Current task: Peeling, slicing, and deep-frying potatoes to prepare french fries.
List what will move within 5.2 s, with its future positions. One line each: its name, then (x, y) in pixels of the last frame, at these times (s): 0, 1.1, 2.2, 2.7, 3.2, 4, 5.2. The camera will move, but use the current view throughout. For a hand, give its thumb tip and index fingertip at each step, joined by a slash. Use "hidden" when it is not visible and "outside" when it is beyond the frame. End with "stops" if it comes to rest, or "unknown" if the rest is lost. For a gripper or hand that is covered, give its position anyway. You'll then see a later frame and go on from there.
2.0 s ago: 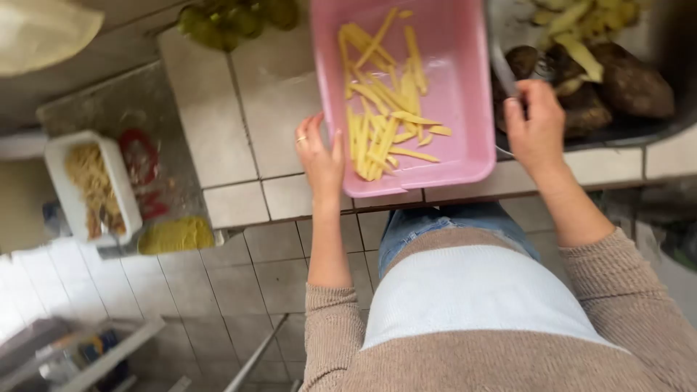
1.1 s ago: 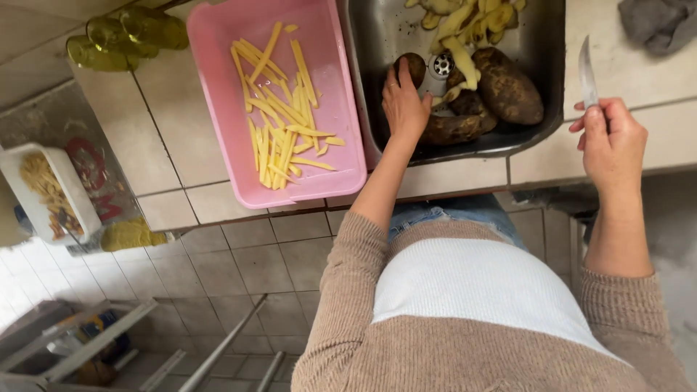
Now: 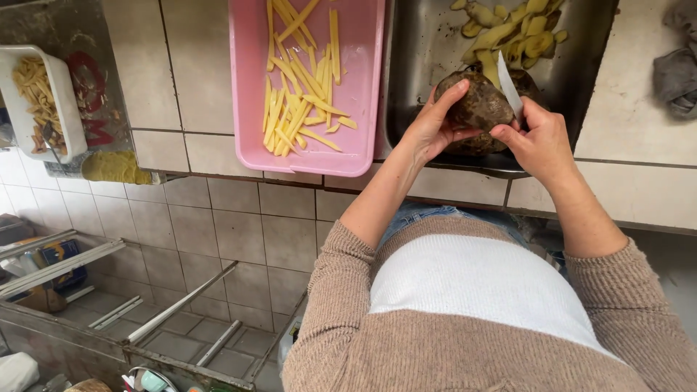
small kitchen knife: (514, 100) (512, 68) (458, 84) (492, 52) (476, 69) hidden (453, 82)
large oval potato: (475, 102) (478, 100) (443, 87) (438, 82) (439, 88) (445, 90) (440, 73)
left hand: (463, 86)/(460, 76) (452, 102)/(455, 99) (404, 84)/(423, 63) (418, 98)/(427, 54) (419, 108)/(435, 61) (427, 113)/(445, 59) (420, 85)/(435, 52)
right hand: (487, 129)/(511, 121) (472, 123)/(517, 104) (462, 100)/(468, 126) (514, 66)/(500, 110) (484, 78)/(492, 104) (541, 252)/(531, 243) (435, 113)/(459, 116)

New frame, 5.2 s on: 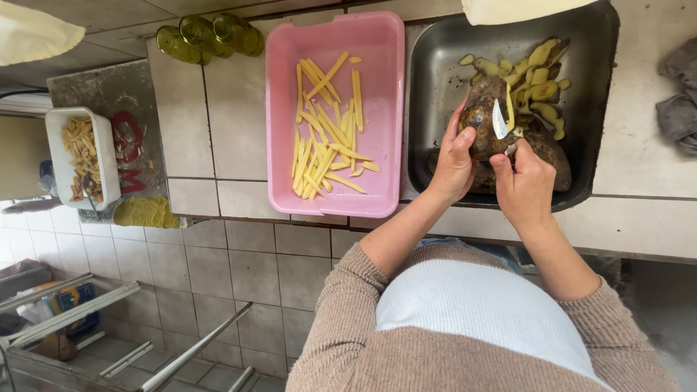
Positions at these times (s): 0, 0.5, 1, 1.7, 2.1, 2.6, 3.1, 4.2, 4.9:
small kitchen knife: (503, 124) (532, 110) (522, 106) (442, 178) (460, 160) (473, 119) (464, 109) (448, 128) (473, 103)
large oval potato: (486, 115) (493, 121) (486, 129) (409, 190) (421, 168) (445, 139) (452, 118) (449, 120) (446, 134)
left hand: (470, 127)/(478, 96) (485, 136)/(474, 98) (480, 139)/(467, 111) (411, 200)/(392, 176) (429, 183)/(401, 157) (457, 155)/(421, 133) (426, 130)/(418, 113) (432, 106)/(438, 83) (435, 106)/(457, 89)
right hand: (489, 153)/(507, 154) (516, 140)/(524, 141) (521, 133)/(522, 147) (433, 203)/(433, 199) (444, 181)/(443, 174) (462, 147)/(464, 141) (474, 125)/(477, 141) (444, 153)/(456, 150) (450, 159)/(488, 138)

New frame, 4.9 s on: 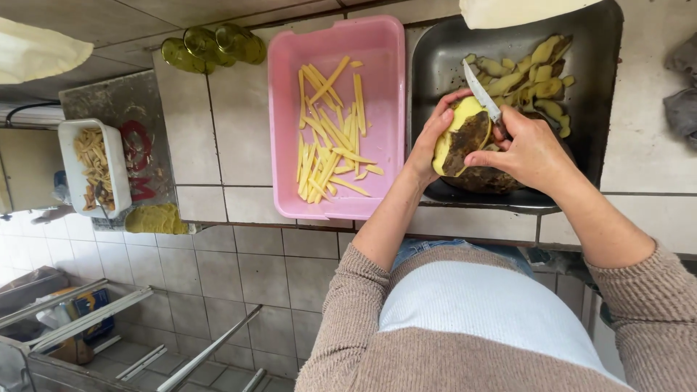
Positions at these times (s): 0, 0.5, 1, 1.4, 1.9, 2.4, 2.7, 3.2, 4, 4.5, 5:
small kitchen knife: (489, 105) (473, 123) (493, 96) (464, 119) (497, 108) (503, 102) (521, 85) (492, 107) (487, 103) (484, 111) (507, 92)
large oval potato: (462, 136) (474, 114) (471, 124) (471, 115) (467, 108) (477, 118) (483, 115) (475, 120) (472, 116) (476, 102) (482, 126)
left hand: (450, 109)/(471, 92) (451, 89)/(465, 76) (453, 95)/(467, 82) (449, 85)/(457, 73) (443, 92)/(444, 82) (459, 100)/(460, 99) (472, 126)/(471, 110) (478, 137)/(463, 111) (454, 93)/(459, 93) (450, 86)/(453, 78) (477, 105)/(493, 80)
right hand: (466, 162)/(505, 139) (456, 160)/(488, 142) (472, 151)/(504, 124) (462, 156)/(484, 139) (473, 147)/(498, 140) (500, 120)/(516, 126) (503, 120)/(520, 123) (471, 144)/(491, 134) (463, 147)/(490, 138) (491, 121)/(504, 138) (484, 160)/(518, 127)

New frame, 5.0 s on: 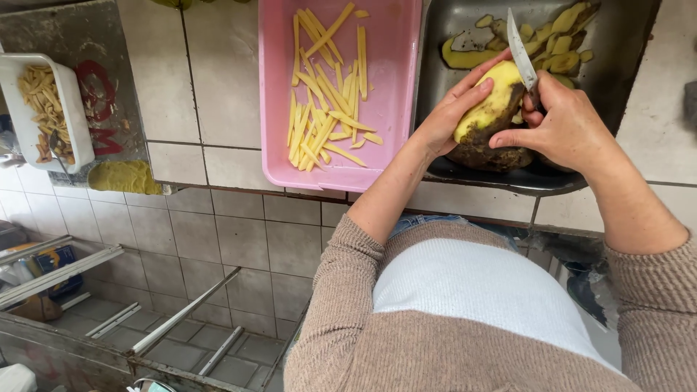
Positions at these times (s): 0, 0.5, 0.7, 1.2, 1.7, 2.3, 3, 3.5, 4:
small kitchen knife: (525, 68) (512, 68) (497, 83) (495, 85) (501, 80) (508, 75) (487, 90) (516, 73) (484, 99)
large oval potato: (490, 105) (498, 88) (494, 75) (482, 74) (484, 90) (491, 86) (483, 69) (490, 79) (487, 77)
left hand: (489, 80)/(508, 51) (494, 65)/(506, 39) (483, 52)/(488, 25) (461, 49)/(477, 31) (479, 60)/(508, 42) (486, 52)/(514, 36) (462, 41)/(476, 44) (475, 51)/(496, 49) (469, 51)/(493, 54)
right hand: (490, 144)/(531, 109) (488, 138)/(524, 107) (484, 120)/(517, 109) (491, 108)/(508, 118) (479, 136)/(515, 108) (488, 126)/(526, 105) (497, 97)/(514, 115) (486, 123)/(534, 102) (485, 115)/(525, 119)

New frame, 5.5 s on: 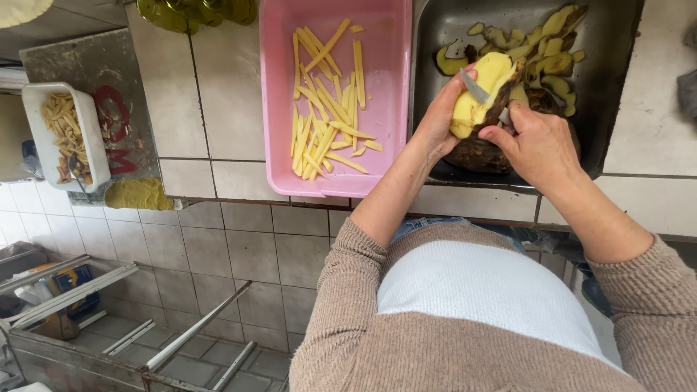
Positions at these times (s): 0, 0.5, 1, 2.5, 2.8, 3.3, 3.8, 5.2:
small kitchen knife: (486, 98) (486, 90) (479, 98) (488, 88) (468, 104) (521, 65) (508, 72) hidden
large oval potato: (482, 95) (487, 81) (483, 79) (481, 84) (478, 78) (477, 111) (479, 105) (518, 37)
left hand: (467, 72)/(487, 63) (463, 59)/(485, 53) (455, 60)/(480, 58) (461, 67)/(488, 56) (458, 62)/(481, 53) (466, 102)/(492, 67) (472, 90)/(489, 59) (512, 7)/(515, 3)
right hand: (478, 133)/(515, 128) (474, 125)/(514, 108) (478, 111)/(516, 113) (465, 133)/(504, 107) (471, 118)/(505, 118) (488, 129)/(524, 103) (476, 139)/(516, 94) outside

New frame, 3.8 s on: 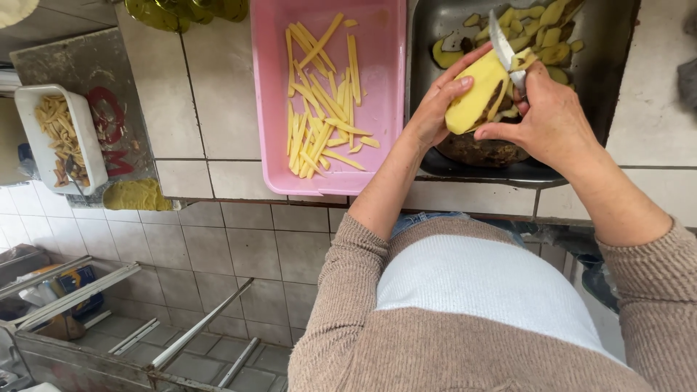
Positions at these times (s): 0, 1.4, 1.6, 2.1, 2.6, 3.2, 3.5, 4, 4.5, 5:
small kitchen knife: (509, 59) hidden hidden hidden outside outside (542, 5) (536, 68) (544, 81) hidden
large oval potato: (478, 94) (518, 22) outside outside outside outside outside (549, 11) (552, 21) (554, 30)
left hand: (471, 79)/(488, 46) outside outside outside outside outside outside (442, 8)/(460, 9) outside outside
right hand: (476, 129)/(517, 81) outside outside outside outside outside outside outside/(546, 2) (551, 5)/(541, 23) outside

